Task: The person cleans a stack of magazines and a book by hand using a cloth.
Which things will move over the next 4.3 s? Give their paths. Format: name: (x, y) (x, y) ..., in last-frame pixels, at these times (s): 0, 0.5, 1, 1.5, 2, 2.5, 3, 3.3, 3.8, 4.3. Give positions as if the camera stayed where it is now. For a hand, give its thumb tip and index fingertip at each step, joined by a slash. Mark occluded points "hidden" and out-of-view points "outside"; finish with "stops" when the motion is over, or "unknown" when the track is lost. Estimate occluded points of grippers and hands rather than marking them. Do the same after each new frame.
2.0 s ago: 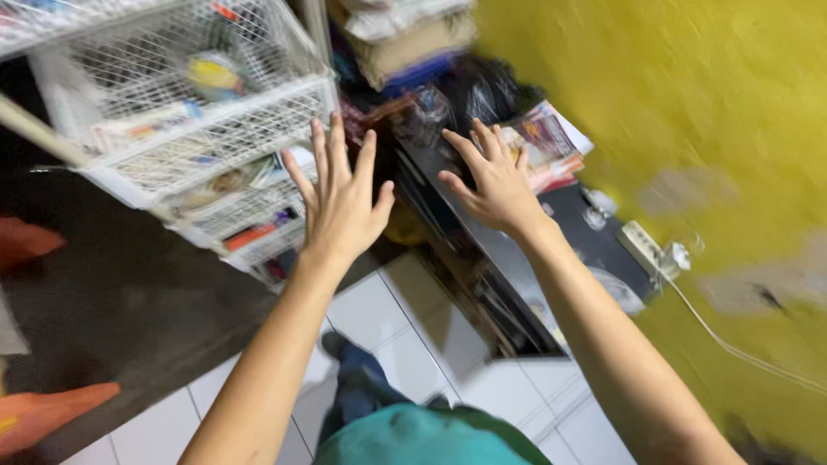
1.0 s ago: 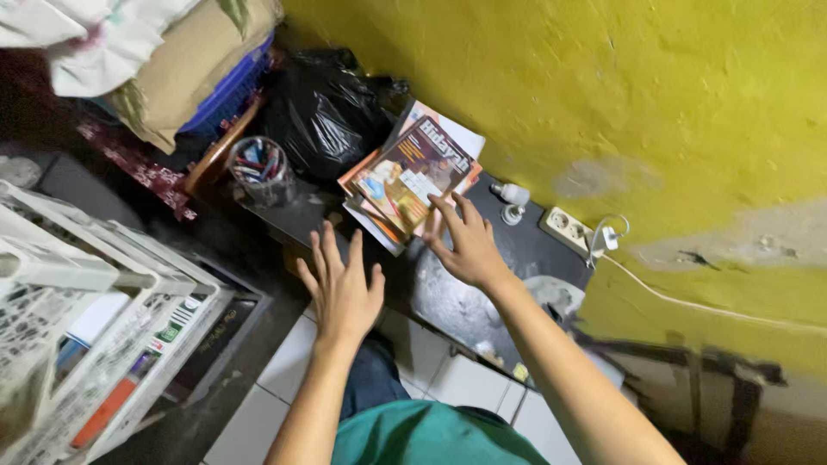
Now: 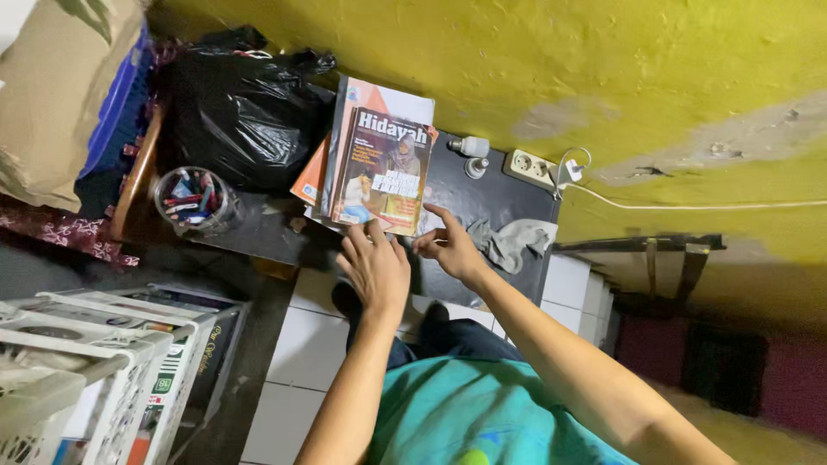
Hidayah magazine: (384, 171) (423, 194) (499, 320) (504, 305) (481, 283) (474, 258) (473, 244) (475, 256) stops
grey cloth: (514, 242) (514, 242) (514, 242) (514, 242) (514, 242) (503, 253) (486, 277) (477, 246) (483, 247) (480, 236)
left hand: (396, 241)/(375, 225) (415, 254)/(391, 230) (495, 361)/(461, 331) (507, 347)/(486, 318) (464, 286)/(443, 260) (449, 258)/(435, 233) (447, 256)/(432, 234) (447, 257)/(433, 236) (446, 261)/(433, 236) (443, 265)/(428, 240)
right hand: (420, 246)/(427, 205) (447, 243)/(449, 229) (541, 332)/(533, 324) (535, 327)/(540, 293) (501, 268)/(500, 240) (506, 264)/(504, 240) (469, 279)/(461, 253) (458, 244)/(457, 218) (455, 249)/(446, 222) (454, 245)/(455, 223)

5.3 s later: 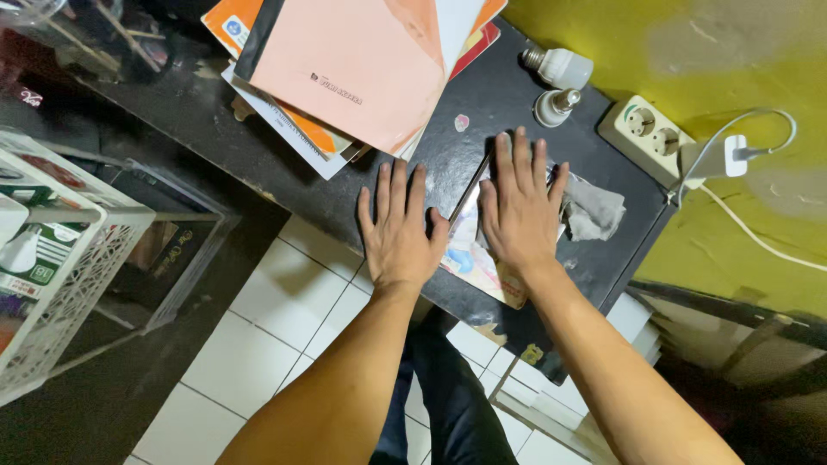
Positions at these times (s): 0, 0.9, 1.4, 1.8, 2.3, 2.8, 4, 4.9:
Hidayah magazine: (498, 239) (510, 203) (502, 215) stops
grey cloth: (575, 211) (560, 225) (596, 217) (585, 202) (550, 234) (542, 216) (534, 195) (486, 181)
right hand: (478, 191)/(491, 143) (463, 238)/(462, 192) (515, 188)/(534, 146) (503, 185)/(523, 140) (456, 257)/(457, 210) (447, 241)/(447, 195) (454, 238)/(443, 198) (470, 200)/(479, 152)

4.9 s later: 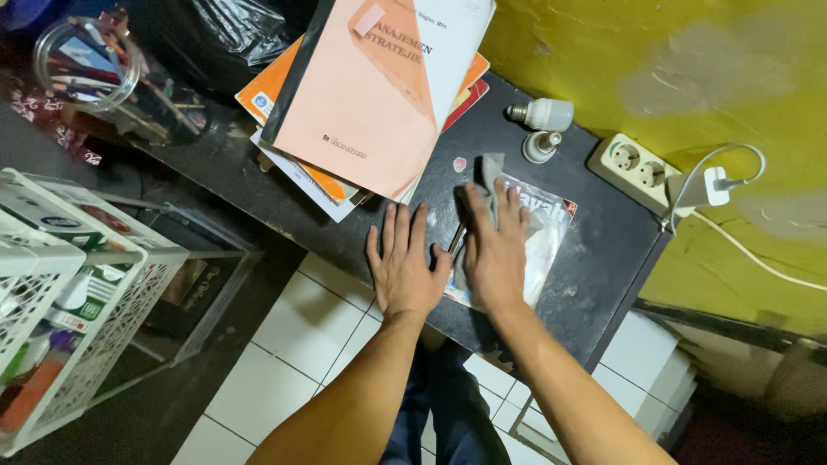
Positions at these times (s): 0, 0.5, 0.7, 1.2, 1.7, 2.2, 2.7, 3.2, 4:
Hidayah magazine: (517, 248) (517, 248) (517, 248) (517, 248) (517, 248) (517, 248) (517, 248) (506, 260) outside
grey cloth: (494, 207) (525, 203) (484, 241) (459, 246) (467, 242) (516, 244) (546, 229) (541, 249) outside
left hand: (436, 247)/(420, 203) (436, 248)/(419, 203) (434, 245)/(418, 200) (425, 249)/(414, 205) (424, 250)/(416, 206) (427, 246)/(417, 207) (448, 255)/(416, 207) (485, 296)/(435, 263) outside
right hand: (476, 225)/(482, 182) (467, 224)/(511, 182) (463, 268)/(475, 224) (445, 280)/(445, 238) (453, 275)/(449, 233) (497, 263)/(507, 219) (504, 255)/(531, 216) (545, 291)/(536, 254) outside/(650, 460)

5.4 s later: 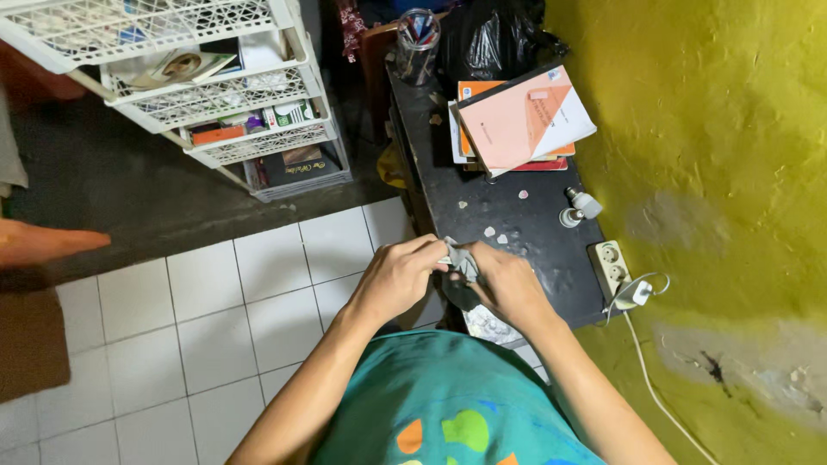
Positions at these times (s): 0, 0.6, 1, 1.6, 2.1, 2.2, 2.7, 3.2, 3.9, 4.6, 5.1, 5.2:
Hidayah magazine: (447, 258) (454, 246) (495, 261) (506, 282) (502, 299) (491, 294) (503, 289) (499, 292) (499, 292) (499, 292) (509, 255) (512, 246)
grey cloth: (463, 265) (467, 255) (527, 291) (537, 332) (549, 297) (536, 289) (555, 287) (507, 242) (508, 269) (513, 265) (521, 231) (511, 246)
left hand: (429, 259)/(441, 257) (433, 249)/(440, 247) (452, 261)/(461, 258) (521, 341)/(536, 319) (494, 334)/(498, 307) (492, 322)/(494, 296) (495, 320)/(484, 283) (508, 326)/(475, 275) (488, 249)/(486, 225) (483, 239)/(483, 224) (485, 234)/(486, 215) (483, 232)/(485, 212)
right hand: (465, 279)/(468, 256) (476, 274)/(476, 248) (534, 284)/(540, 270) (544, 296)/(545, 292) (540, 295)/(549, 284) (529, 291)/(530, 281) (551, 292)/(561, 278) (496, 256)/(501, 234) (492, 279)/(501, 256) (496, 274)/(511, 255) (501, 236)/(512, 216) (494, 253)/(508, 234)

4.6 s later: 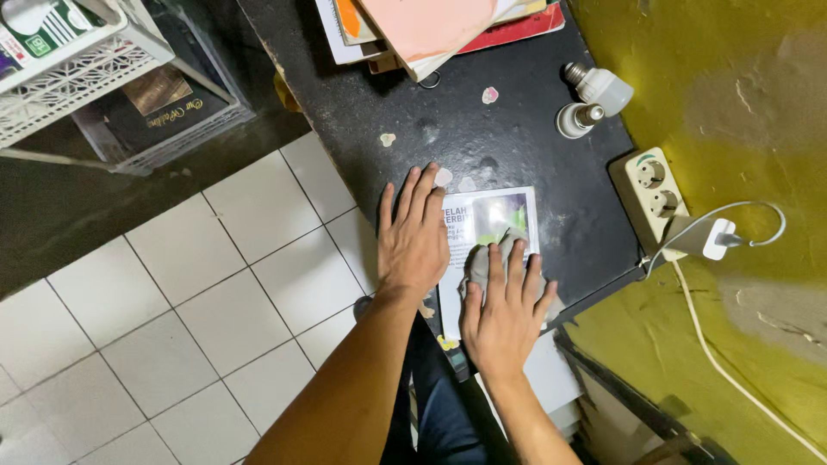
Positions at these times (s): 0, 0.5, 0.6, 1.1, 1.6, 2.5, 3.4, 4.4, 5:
Hidayah magazine: (488, 256) (493, 244) (496, 238) (496, 238) (496, 238) (493, 284) outside outside outside
grey cloth: (501, 265) (512, 197) (495, 231) (498, 223) (458, 200) (531, 278) outside outside outside
left hand: (442, 220)/(438, 189) (443, 212)/(441, 172) (440, 208)/(439, 167) (433, 205)/(421, 162) (429, 205)/(413, 164) (450, 235)/(431, 176) outside outside outside
right hand: (472, 286)/(496, 247) (475, 212)/(491, 169) (464, 248)/(488, 209) (468, 237)/(491, 196) (451, 226)/(466, 181) (521, 287)/(537, 262) outside outside outside

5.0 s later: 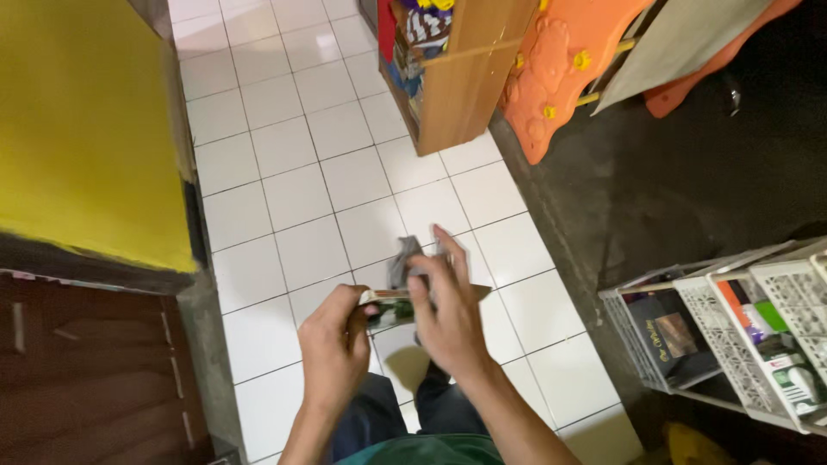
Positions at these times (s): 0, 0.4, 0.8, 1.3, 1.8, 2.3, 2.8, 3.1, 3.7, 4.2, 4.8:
Hidayah magazine: (394, 307) (369, 266) (327, 234) (328, 223) (330, 215) (319, 237) (286, 234) (268, 235) (254, 188) (344, 247) (415, 327)
grey cloth: (410, 262) (417, 274) (348, 246) (335, 237) (391, 235) (347, 235) (329, 217) (284, 213) (328, 192) (385, 255) (429, 350)
left hand: (360, 306)/(366, 298) (330, 262)/(337, 250) (307, 230)/(316, 215) (312, 217)/(319, 212) (290, 203)/(290, 193) (305, 246)/(308, 236) (270, 236)/(273, 231) (260, 219)/(264, 215) (231, 172)/(232, 174) (327, 236)/(336, 228) (412, 332)/(413, 323)
right hand: (412, 283)/(428, 255) (412, 288)/(405, 239) (340, 243)/(343, 206) (325, 232)/(334, 207) (373, 228)/(380, 213) (345, 222)/(344, 203) (305, 227)/(319, 197) (269, 226)/(272, 200) (300, 206)/(314, 187) (352, 251)/(379, 237) (411, 341)/(432, 330)

